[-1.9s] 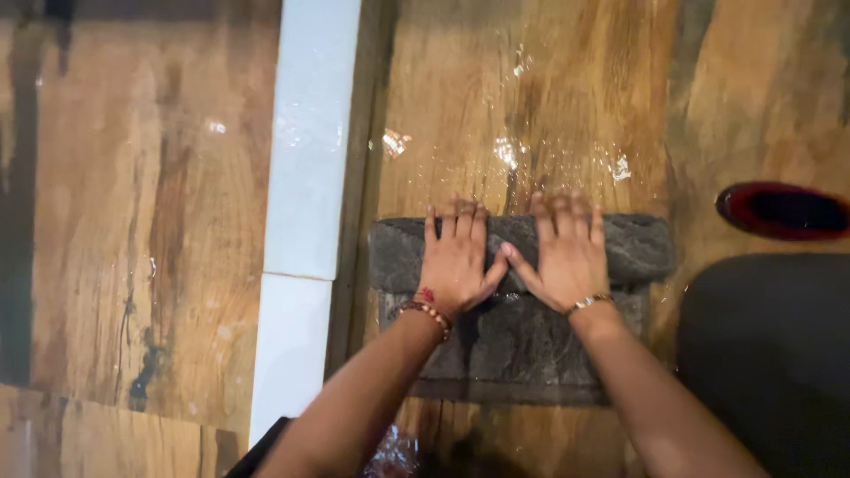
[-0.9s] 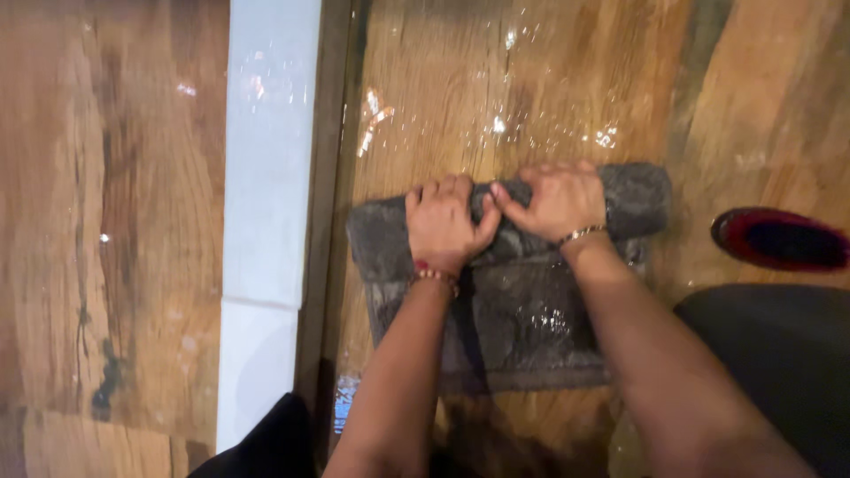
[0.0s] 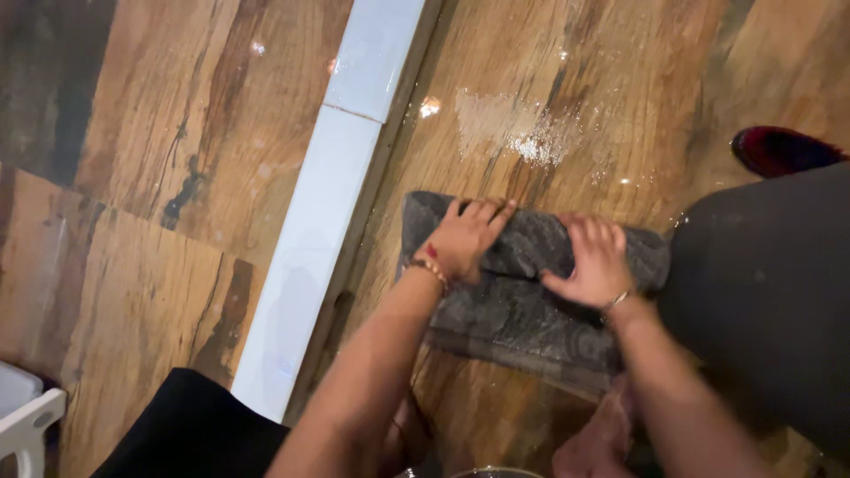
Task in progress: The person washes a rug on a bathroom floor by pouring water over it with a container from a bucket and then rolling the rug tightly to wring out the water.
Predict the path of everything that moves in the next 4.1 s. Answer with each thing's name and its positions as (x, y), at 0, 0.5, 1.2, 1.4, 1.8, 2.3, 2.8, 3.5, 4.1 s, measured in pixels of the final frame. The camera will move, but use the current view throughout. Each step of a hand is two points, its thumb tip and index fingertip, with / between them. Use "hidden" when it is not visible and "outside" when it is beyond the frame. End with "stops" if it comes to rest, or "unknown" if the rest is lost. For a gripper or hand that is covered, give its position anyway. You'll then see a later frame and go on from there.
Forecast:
grey marbled rug: (529, 272) (525, 248) (514, 273) (515, 282) (513, 271) (506, 318) (500, 326) (501, 318) (517, 307)
left hand: (482, 266)/(508, 203) (484, 250)/(497, 197) (505, 242)/(483, 231) (504, 243)/(483, 241) (504, 233)/(483, 229) (468, 338)/(478, 292) (479, 368)/(488, 282) (456, 274)/(435, 263) (444, 252)/(434, 253)
right hand: (544, 271)/(562, 215) (558, 254)/(543, 208) (519, 247)/(545, 243) (517, 247)/(542, 250) (517, 241)/(545, 240) (519, 360)/(531, 318) (506, 324)/(540, 304) (488, 306)/(506, 282) (456, 269)/(471, 262)

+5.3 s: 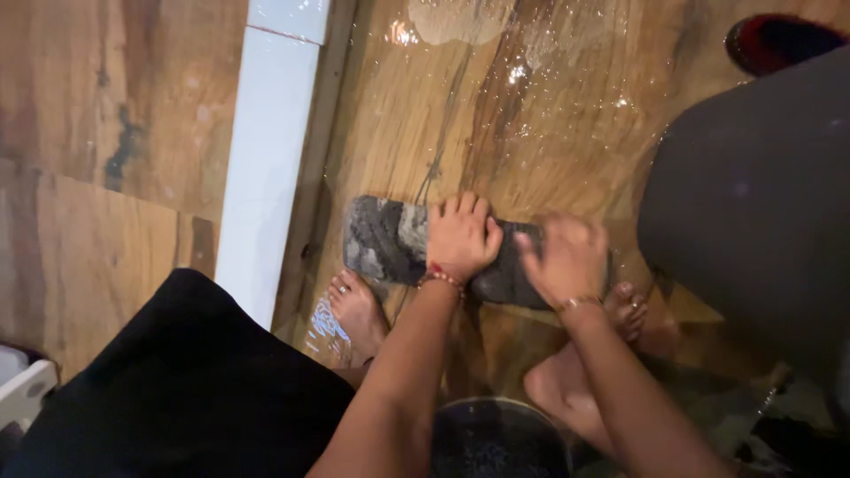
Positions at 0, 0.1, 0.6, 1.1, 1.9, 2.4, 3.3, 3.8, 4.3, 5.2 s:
grey marbled rug: (475, 255) (474, 257) (479, 273) (475, 238) (477, 194) (478, 196) (487, 171) (480, 162) (450, 164) (483, 65)
grey plastic mug with light rim: hidden hidden hidden outside outside outside (425, 328) (449, 300) (650, 258) outside
left hand: (496, 228)/(485, 211) (514, 240)/(505, 201) (514, 315)/(543, 233) (526, 246)/(559, 187) (439, 281)/(391, 198) (446, 276)/(396, 198) (422, 250)/(342, 229) (406, 237)/(374, 233) (367, 217)/(324, 199) (545, 13)/outside
right hand: (523, 244)/(546, 229) (536, 249)/(559, 229) (551, 249)/(561, 245) (560, 224)/(574, 193) outside outside (461, 282)/(477, 312) (539, 278)/(540, 263) unknown

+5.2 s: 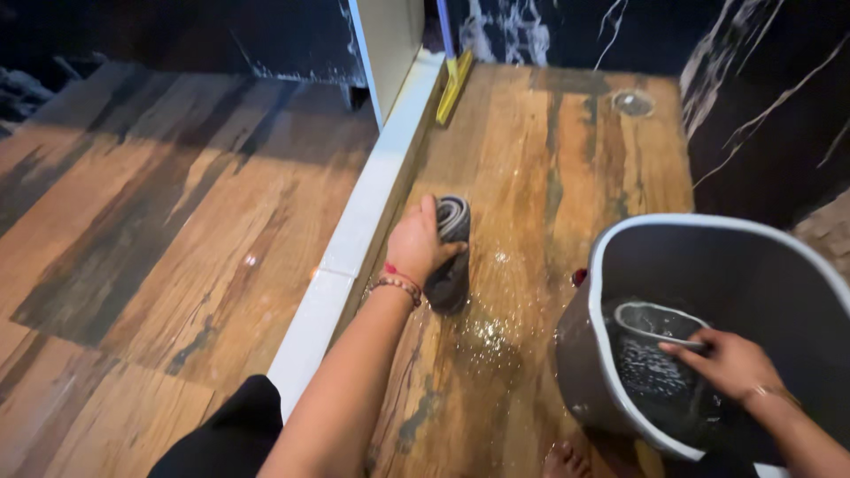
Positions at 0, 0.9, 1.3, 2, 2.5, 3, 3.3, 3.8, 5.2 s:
grey marbled rug: (449, 256) (473, 255) (470, 266) (451, 252) (473, 231) (463, 245) (446, 255) (423, 277) (450, 356)
grey plastic mug with light rim: (660, 352) (536, 166) (540, 178) (531, 180) (516, 123) (726, 235) (685, 322) (642, 313) hidden
left hand: (461, 249)/(431, 208) (493, 253)/(468, 199) (502, 242)/(465, 196) (473, 233)/(434, 197) (492, 228)/(456, 179) (478, 242)/(447, 202) (464, 244)/(433, 206) (406, 270)/(376, 252) (459, 329)/(446, 323)
right hand: (669, 356)/(692, 354) (526, 223)/(549, 199) (535, 226)/(548, 203) (527, 224)/(535, 203) (508, 205)/(514, 188) (661, 225)/(691, 194) (648, 288)/(678, 254) (425, 304)/(444, 258) (459, 339)/(461, 325)

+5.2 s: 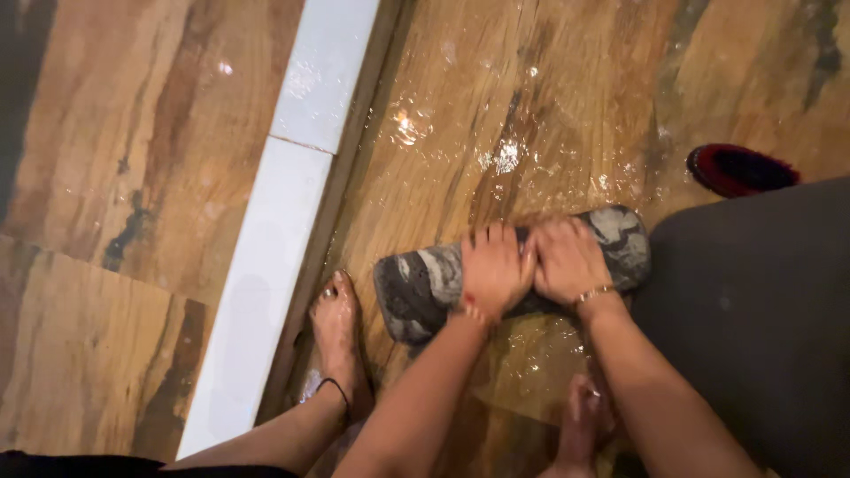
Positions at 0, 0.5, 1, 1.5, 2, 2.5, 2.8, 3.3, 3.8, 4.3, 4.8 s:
grey marbled rug: (511, 275) (498, 276) (473, 265) (465, 280) (479, 268) (469, 272) (459, 254) (489, 284) (491, 305) (492, 309) (493, 335)
left hand: (529, 239)/(507, 224) (517, 223)/(507, 236) (499, 227)/(487, 224) (555, 245)/(539, 251) (514, 293)/(497, 223) (439, 330)/(437, 252) (436, 306)/(429, 231) (414, 299)/(421, 241) (484, 276)/(455, 247) (471, 255)/(456, 258) (480, 347)/(473, 297)
right hand: (526, 247)/(529, 223) (520, 223)/(524, 224) (515, 235)/(531, 225) (566, 254)/(566, 254) (571, 233)/(581, 230) (442, 327)/(473, 257) (460, 303)/(467, 228) (531, 316)/(531, 262) (476, 296)/(505, 254) (480, 260)/(497, 261) (506, 348)/(499, 308)

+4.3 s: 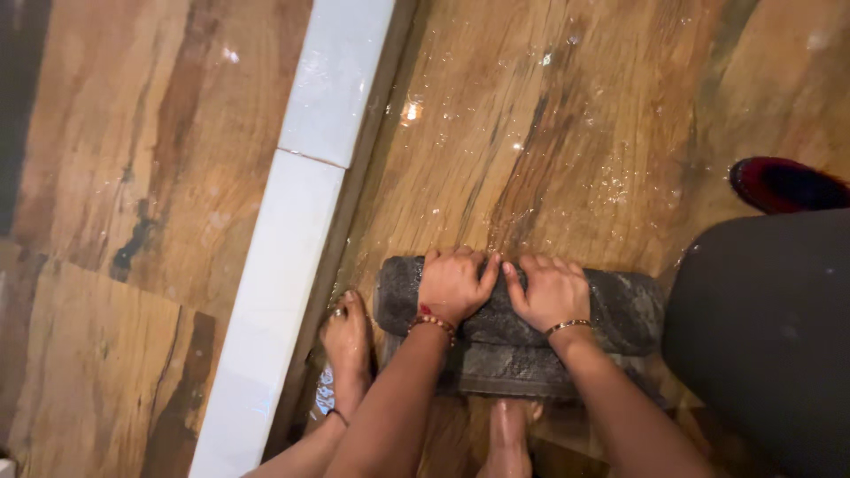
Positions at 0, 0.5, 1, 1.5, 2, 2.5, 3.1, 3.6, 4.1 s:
grey marbled rug: (518, 319) (521, 349) (510, 353) (508, 350) (497, 346) (508, 341) (515, 346) (526, 340) (533, 333)
left hand: (495, 261)/(479, 263) (508, 364)/(500, 310) (511, 323)/(481, 304) (504, 305)/(486, 301) (574, 332)/(556, 323) (587, 322)/(566, 309) (440, 331)/(356, 290) (433, 317)/(357, 277) (434, 324)/(362, 282)
right hand: (506, 267)/(523, 266) (534, 360)/(527, 319) (512, 357)/(542, 313) (519, 325)/(541, 312) (585, 326)/(597, 330) (596, 318)/(605, 323) (545, 433)/(548, 383) outside outside

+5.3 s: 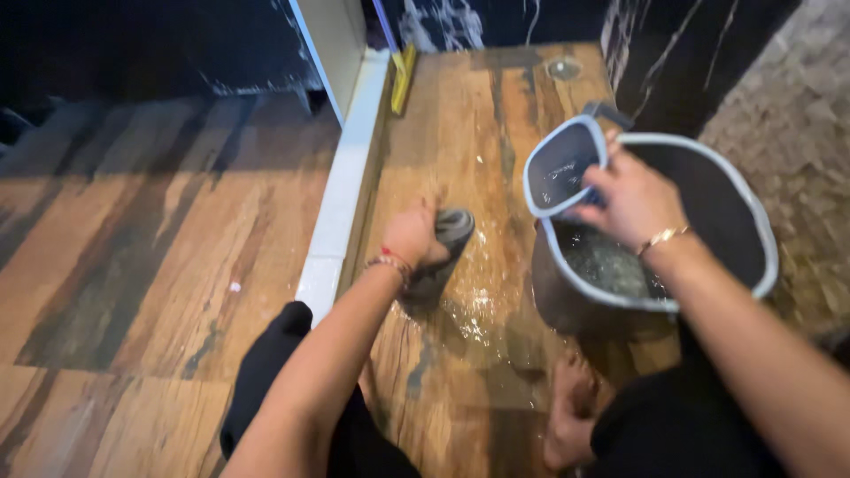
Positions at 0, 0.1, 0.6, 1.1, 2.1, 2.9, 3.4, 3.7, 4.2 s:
grey marbled rug: (436, 259) (444, 259) (464, 247) (456, 255) (423, 255) stops
grey plastic mug with light rim: (571, 166) (564, 175) (521, 140) (480, 131) (631, 266) (668, 179) (496, 155) (474, 156) (462, 148)
left hand: (446, 247)/(436, 188) (458, 254)/(447, 192) (487, 236)/(461, 199) (480, 224)/(452, 194) (438, 250)/(407, 211) (438, 245)/(404, 215) (445, 241)/(410, 214) stops
right hand: (577, 214)/(597, 184) (564, 219)/(576, 191) (510, 189)/(507, 186) (483, 189)/(484, 187) (632, 274)/(632, 258) (654, 188)/(669, 182) (498, 200)/(513, 177) (470, 206)/(474, 188) (460, 202)/(458, 200)

